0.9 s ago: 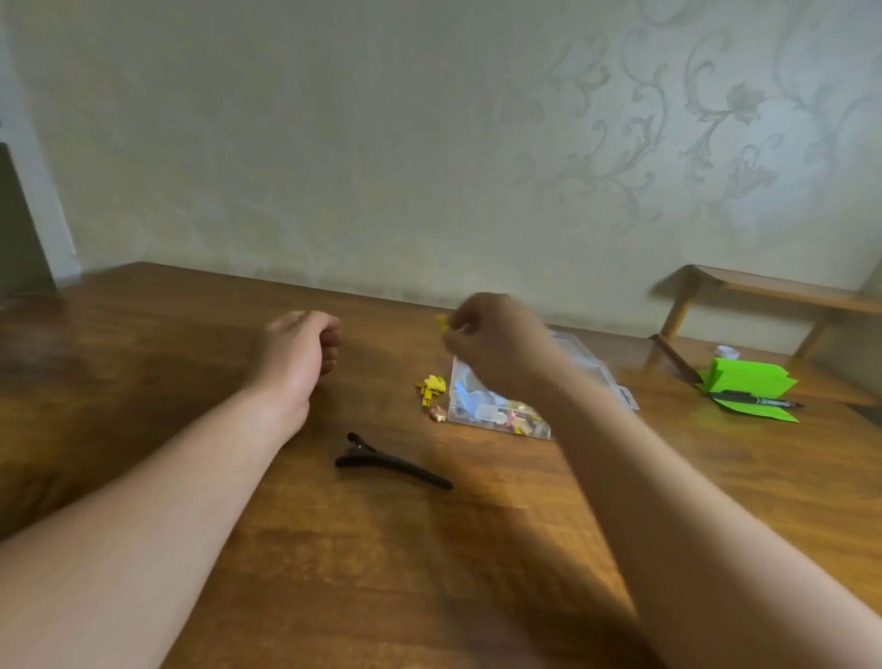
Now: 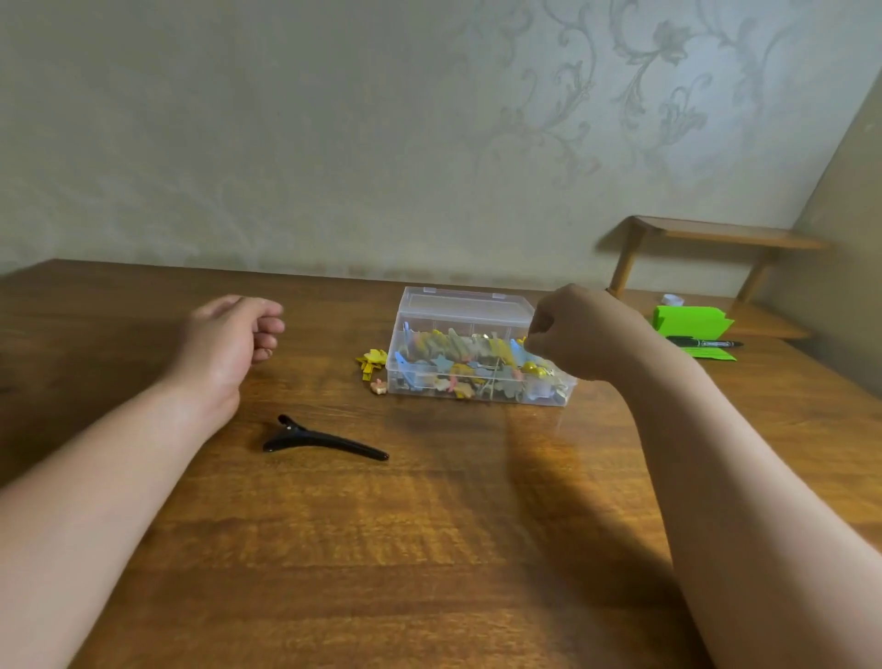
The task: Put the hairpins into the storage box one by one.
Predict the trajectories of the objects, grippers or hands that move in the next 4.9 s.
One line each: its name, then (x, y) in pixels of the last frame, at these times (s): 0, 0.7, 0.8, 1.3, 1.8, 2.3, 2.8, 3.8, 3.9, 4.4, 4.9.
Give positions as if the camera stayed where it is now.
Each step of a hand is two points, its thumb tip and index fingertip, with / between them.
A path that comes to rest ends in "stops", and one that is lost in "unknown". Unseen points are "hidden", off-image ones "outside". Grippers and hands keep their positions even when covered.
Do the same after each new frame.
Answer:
small yellow hairpin: (375, 357) (364, 364) (361, 358) (440, 331) hidden hidden hidden hidden hidden hidden hidden
small yellow hairpin: (365, 368) (365, 368) (365, 368) (365, 368) (365, 368) (347, 366) hidden hidden hidden hidden hidden
small peach flower hairpin: (379, 386) (379, 386) (379, 386) (379, 386) (379, 386) (379, 386) (379, 386) (379, 386) (376, 387) (362, 393) hidden
right hand: (541, 338)/(539, 346) (379, 343)/(371, 346) (373, 352)/(368, 347) (440, 337)/(441, 323) (429, 318)/(424, 324) (364, 357)/(339, 356) (294, 375)/(303, 376) (368, 354)/(370, 344) (363, 376)/(360, 367) (352, 392)/(367, 390) (422, 334)/(429, 340)

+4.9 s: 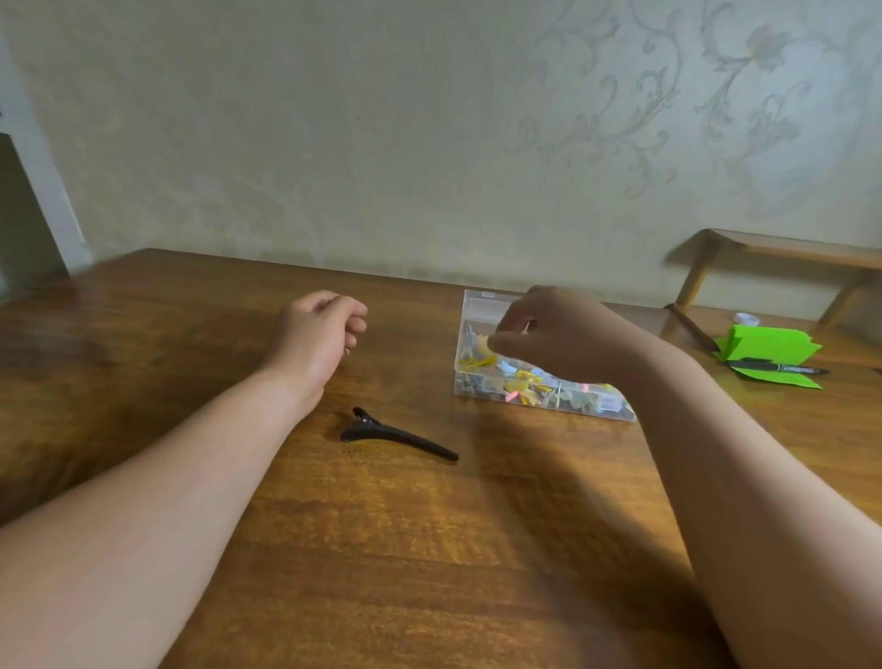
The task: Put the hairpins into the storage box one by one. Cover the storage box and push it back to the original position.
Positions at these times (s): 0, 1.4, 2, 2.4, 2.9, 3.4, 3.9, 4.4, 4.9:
clear plastic storage box: (537, 370) (537, 370) (537, 370) (537, 370) (627, 332) (743, 329) (377, 306) (70, 250) (124, 228)
long black hair clip: (397, 435) (510, 339) (508, 362) (508, 362) (508, 362) hidden hidden hidden hidden
left hand: (347, 305)/(364, 312) (347, 307)/(366, 315) (348, 307)/(366, 316) (409, 305)/(414, 318) (473, 301)/(462, 277) (485, 328)/(490, 337) (438, 384)/(406, 339) (197, 307)/(185, 269) (222, 282)/(213, 248)
right hand: (492, 338)/(497, 344) (546, 330)/(550, 338) (564, 339)/(561, 346) (614, 317)/(610, 342) (608, 305)/(609, 294) (623, 357)/(617, 357) (495, 399)/(510, 339) (254, 313)/(277, 279) (271, 286)/(294, 259)

